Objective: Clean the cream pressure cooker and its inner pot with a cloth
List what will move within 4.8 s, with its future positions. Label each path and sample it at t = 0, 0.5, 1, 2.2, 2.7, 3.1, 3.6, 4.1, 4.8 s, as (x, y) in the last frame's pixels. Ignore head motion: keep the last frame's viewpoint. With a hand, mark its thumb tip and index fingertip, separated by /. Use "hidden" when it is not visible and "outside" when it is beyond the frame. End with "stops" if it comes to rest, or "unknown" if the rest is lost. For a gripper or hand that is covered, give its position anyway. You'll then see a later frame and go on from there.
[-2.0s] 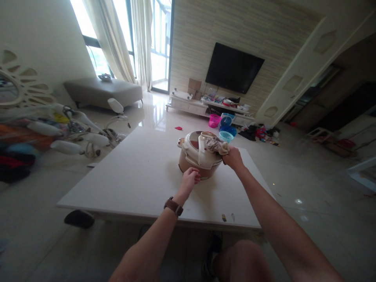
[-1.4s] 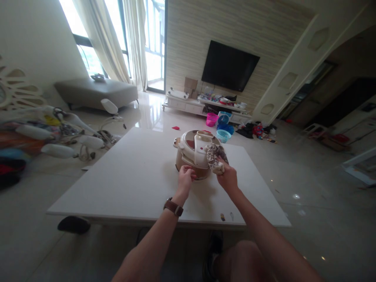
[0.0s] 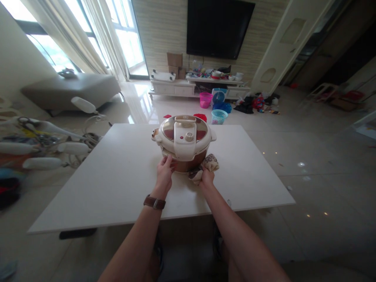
cream and brown pressure cooker: (184, 143) (185, 143) (183, 142) (184, 143) (183, 143) (175, 148) (167, 150) (167, 151) (169, 158)
beige and brown patterned cloth: (205, 168) (216, 160) (202, 158) (209, 161) (215, 161) (217, 158) (211, 159) (212, 159) hidden
left hand: (174, 153)/(172, 159) (174, 153)/(172, 159) (174, 153)/(171, 159) (184, 154)/(192, 159) (190, 158)/(189, 161) (159, 164)/(156, 167) (175, 167)/(179, 174) (190, 166)/(191, 172) (128, 168)/(132, 166)
right hand: (201, 166)/(203, 166) (212, 158)/(214, 156) (196, 167)/(196, 163) (203, 162)/(206, 160) (212, 160)/(214, 158) (213, 157)/(216, 155) (208, 159)/(211, 156) (210, 158)/(213, 156) unknown

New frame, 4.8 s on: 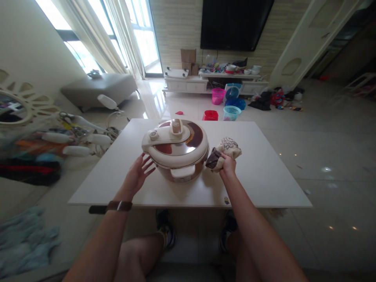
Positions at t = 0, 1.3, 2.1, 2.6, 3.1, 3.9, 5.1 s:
cream and brown pressure cooker: (179, 150) (205, 140) (209, 130) (209, 130) (209, 137) (210, 132) (213, 135)
beige and brown patterned cloth: hidden (239, 148) (226, 150) (204, 145) (186, 138) (205, 145) (185, 133)
left hand: (143, 157)/(146, 155) (192, 154)/(181, 142) (219, 170)/(221, 160) (194, 154)/(196, 149) (193, 153)/(188, 140) (205, 162)/(210, 145) (192, 143)/(182, 129)

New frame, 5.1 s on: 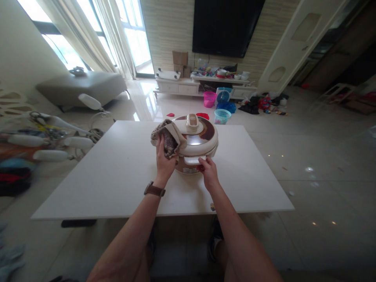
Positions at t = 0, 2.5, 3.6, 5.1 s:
beige and brown patterned cloth: (169, 139) (176, 169) hidden (172, 149)
left hand: (176, 149)/(165, 135) (181, 168)/(173, 162) unknown

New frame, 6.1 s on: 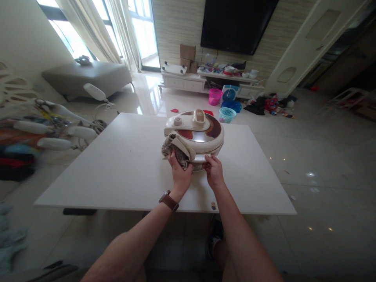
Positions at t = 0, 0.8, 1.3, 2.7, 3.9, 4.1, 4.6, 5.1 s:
cream and brown pressure cooker: (197, 139) (197, 139) (197, 140) (209, 142) (206, 142) (201, 142) stops
beige and brown patterned cloth: (177, 150) (177, 149) (178, 150) (183, 154) (166, 150) (164, 140) (179, 136) (190, 148)
left hand: (188, 164)/(175, 148) (188, 165)/(175, 148) (188, 165)/(175, 148) (186, 159)/(180, 150) (171, 156)/(161, 147) (172, 154)/(164, 140) (186, 150)/(186, 133) (195, 165)/(197, 156)
right hand: (205, 155)/(208, 160) (205, 155)/(208, 160) (205, 155)/(207, 161) (213, 153)/(213, 158) (228, 155)/(230, 149) (220, 160)/(222, 154) (217, 162)/(216, 157) (220, 160)/(218, 155)

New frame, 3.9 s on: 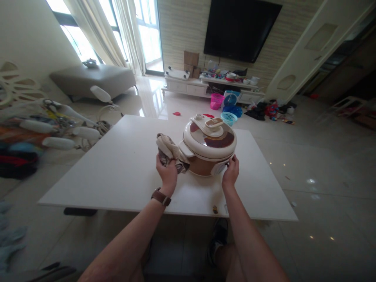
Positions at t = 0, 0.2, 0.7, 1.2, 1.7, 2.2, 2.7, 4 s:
cream and brown pressure cooker: (209, 146) (205, 145) (205, 145) (204, 143) (201, 145) (201, 145) (202, 145) (202, 141)
beige and brown patterned cloth: (171, 153) (170, 143) (184, 139) (194, 151) (170, 149) (189, 171) (181, 162) (182, 157)
left hand: (175, 158)/(166, 149) (176, 157)/(169, 142) (190, 153)/(191, 137) (199, 168)/(201, 159) (170, 152)/(167, 148) (190, 172)/(186, 166) (184, 163)/(179, 159) (185, 158)/(183, 155)
right hand: (231, 159)/(232, 154) (223, 164)/(224, 158) (220, 165)/(219, 161) (223, 163)/(221, 159) (222, 162)/(221, 159) (223, 162)/(221, 159) (223, 163)/(221, 159) (218, 162)/(218, 156)

